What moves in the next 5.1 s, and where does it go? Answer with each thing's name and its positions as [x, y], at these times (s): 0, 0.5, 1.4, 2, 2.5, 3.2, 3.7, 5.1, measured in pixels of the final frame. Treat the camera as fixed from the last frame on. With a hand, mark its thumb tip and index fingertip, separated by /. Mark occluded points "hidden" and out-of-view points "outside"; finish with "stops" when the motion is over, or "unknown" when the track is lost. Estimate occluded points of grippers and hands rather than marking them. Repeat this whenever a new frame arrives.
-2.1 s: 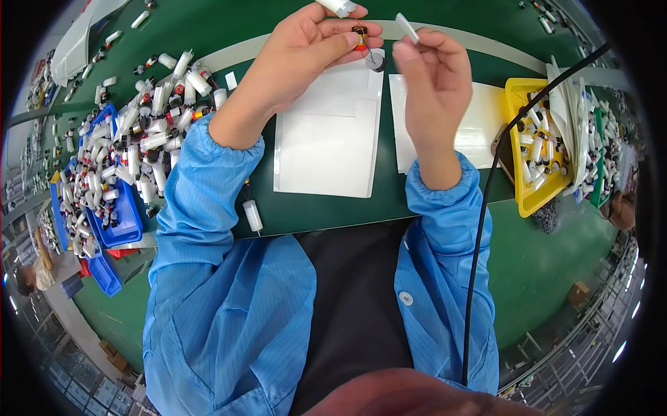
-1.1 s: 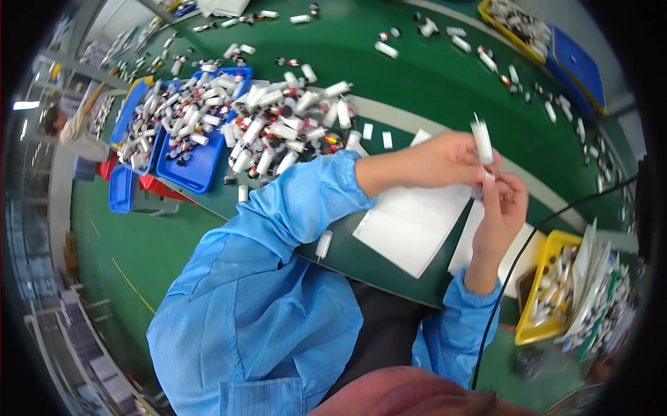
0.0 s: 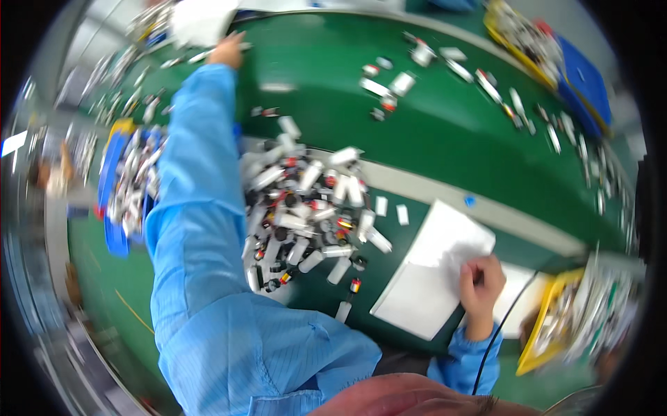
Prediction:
white cylinder with wired red-black part: [240, 47] [266, 11] [497, 209] [507, 216] [498, 232] [486, 238] [485, 240] [488, 251]
small white label: hidden hidden [494, 243] [523, 235] [518, 253] [518, 242] [515, 251] [496, 255]
left hand: [243, 46]/[248, 34] [271, 14]/[275, 10] [478, 179]/[510, 194] [497, 214]/[510, 209] [496, 242]/[507, 215] [491, 243]/[500, 219] [493, 245]/[504, 228] [490, 256]/[508, 228]
right hand: [466, 268]/[470, 271] [460, 281]/[464, 268] [470, 262]/[500, 251] [495, 253]/[522, 241] [492, 260]/[520, 268] [491, 253]/[520, 250] [508, 263]/[521, 255] [500, 260]/[507, 259]

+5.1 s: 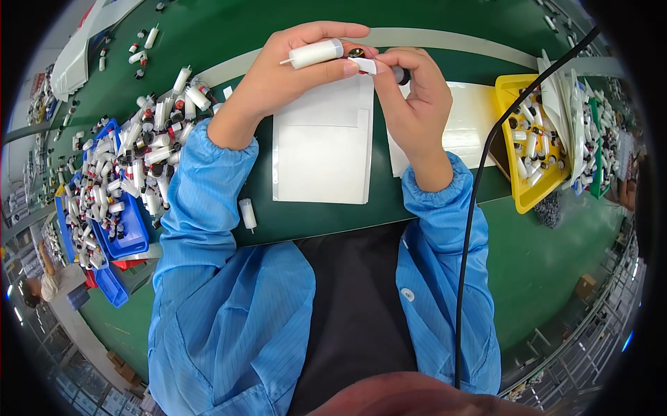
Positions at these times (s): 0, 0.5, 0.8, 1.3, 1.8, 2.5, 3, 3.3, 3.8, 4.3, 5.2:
white cylinder with wired red-black part: [317, 53] [320, 53] [323, 60] [316, 53] [323, 52] [331, 58] [139, 82] stops
white cylinder with wired red-black part: hidden hidden hidden hidden hidden hidden hidden outside outside [295, 5] [295, 3]
left hand: [352, 68]/[363, 33] [359, 60]/[368, 36] [360, 65]/[370, 43] [354, 56]/[364, 36] [356, 55]/[367, 32] [358, 66]/[371, 34] [184, 47]/[184, 30] [185, 26]/[185, 14] [178, 4]/[172, 1] outside [330, 34]/[343, 14]
right hand: [375, 69]/[380, 62] [373, 71]/[382, 66] [380, 64]/[376, 66] [368, 74]/[373, 68] [372, 76]/[377, 71] [377, 62]/[375, 77] [369, 131]/[365, 112] [374, 128]/[368, 110] [373, 130]/[375, 116] [352, 85]/[372, 37] [349, 57]/[374, 33]

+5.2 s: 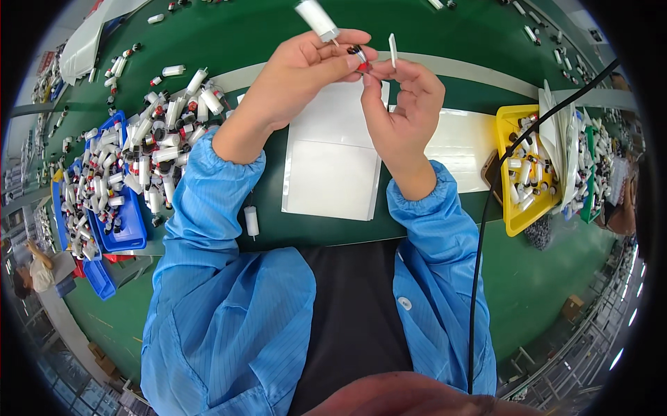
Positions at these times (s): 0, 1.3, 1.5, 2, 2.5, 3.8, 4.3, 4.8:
white cylinder with wired red-black part: [318, 20] [325, 75] [320, 72] [321, 83] [409, 75] [207, 28] stops
white cylinder with wired red-black part: hidden hidden hidden hidden hidden hidden [210, 2] [246, 1]
white label sheet: [335, 152] [335, 152] [335, 152] [335, 152] [335, 152] [329, 139] [336, 141] [332, 143]
small white label: [393, 50] [358, 74] [361, 72] [365, 82] [364, 88] hidden hidden hidden
left hand: [351, 56]/[364, 38] [358, 83]/[370, 61] [359, 83]/[369, 59] [363, 90]/[383, 56] [358, 94]/[371, 70] [196, 9]/[196, 5] [196, 10]/outside outside
right hand: [366, 80]/[393, 61] [369, 77]/[370, 72] [376, 73]/[381, 52] [382, 71]/[366, 59] [394, 64]/[385, 45] [320, 171]/[307, 150] [324, 169]/[314, 157] [325, 173]/[318, 164]

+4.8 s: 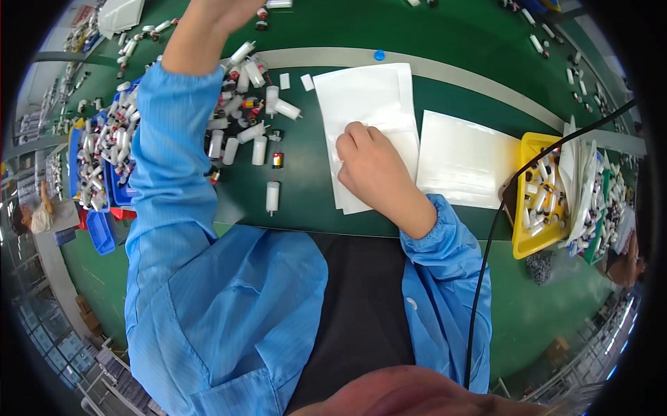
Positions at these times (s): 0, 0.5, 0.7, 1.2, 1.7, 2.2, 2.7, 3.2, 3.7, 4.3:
white cylinder with wired red-black part: outside [400, 12] [405, 17] [373, 42] [379, 53] [382, 59] [372, 54] [273, 10] stops
small white label: hidden [431, 46] [456, 52] [448, 51] [413, 71] [407, 65] [412, 73] hidden hidden hidden
left hand: outside [377, 16]/[419, 26] [391, 32]/[427, 36] [405, 53]/[415, 40] [407, 59]/[412, 55] [405, 71]/[415, 59] [410, 76]/[425, 51] outside outside outside
right hand: [353, 163]/[349, 152] [387, 82]/[436, 58] [415, 77]/[454, 59] [416, 78]/[450, 59] [423, 75]/[427, 67] [416, 69]/[417, 65] [422, 69]/[416, 63] [364, 164]/[361, 145] [364, 151]/[362, 147] [358, 153]/[353, 144]

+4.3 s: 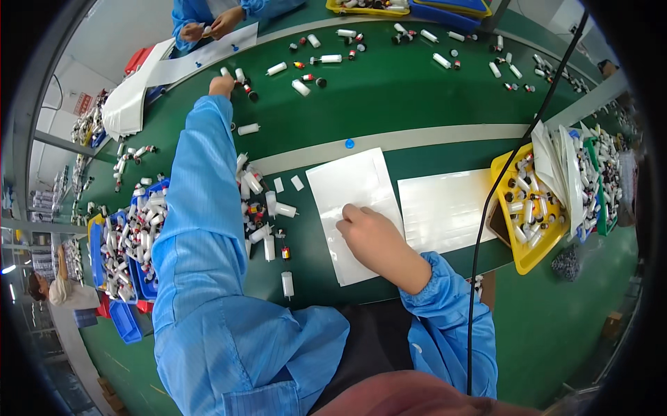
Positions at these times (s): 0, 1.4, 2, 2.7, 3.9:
white cylinder with wired red-black part: [226, 74] [358, 123] [345, 141] [356, 148] [366, 161]
white label sheet: [357, 214] [364, 227] stops
small white label: hidden [403, 136] [402, 140] [389, 159] hidden
left hand: [224, 69]/[219, 82] [369, 155]/[378, 129] [369, 154]/[373, 131] [375, 163]/[382, 145] [373, 170]/[384, 152]
right hand: [352, 234]/[347, 228] [383, 168]/[409, 145] [385, 169]/[407, 145] [407, 155]/[400, 157] [394, 165]/[386, 149]

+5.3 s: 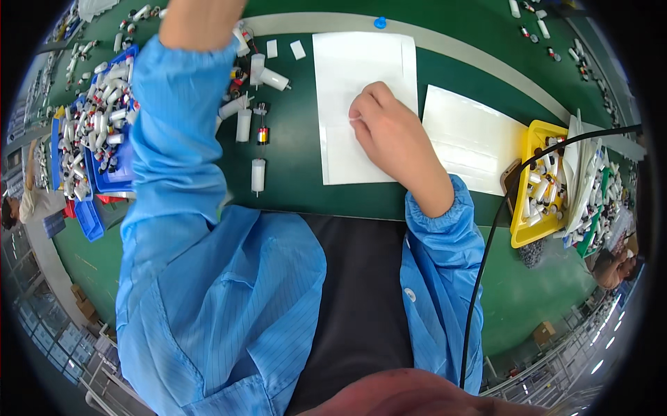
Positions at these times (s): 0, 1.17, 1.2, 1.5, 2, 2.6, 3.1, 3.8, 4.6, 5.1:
white cylinder with wired red-black part: hidden [455, 4] [454, 3] [439, 6] [434, 31] [412, 43] outside stops
white cylinder with wired red-black part: hidden hidden hidden hidden hidden hidden hidden hidden [410, 25] [425, 1]
white label sheet: [366, 107] [377, 118] [377, 118] [377, 118] [377, 118] [377, 118] [368, 102] [368, 102] [384, 128] [384, 128]
small white label: hidden [476, 39] [478, 40] [464, 52] [436, 47] [440, 64] hidden hidden hidden hidden
small white label: hidden hidden hidden hidden hidden hidden hidden hidden [443, 44] [465, 39]
right hand: [361, 123]/[360, 111] [446, 60]/[477, 47] [449, 60]/[479, 49] [467, 64]/[472, 55] [451, 53]/[447, 45] [448, 61]/[452, 27] [368, 122]/[366, 106] [369, 126]/[374, 112] [408, 78]/[456, 52] [447, 71]/[462, 49]

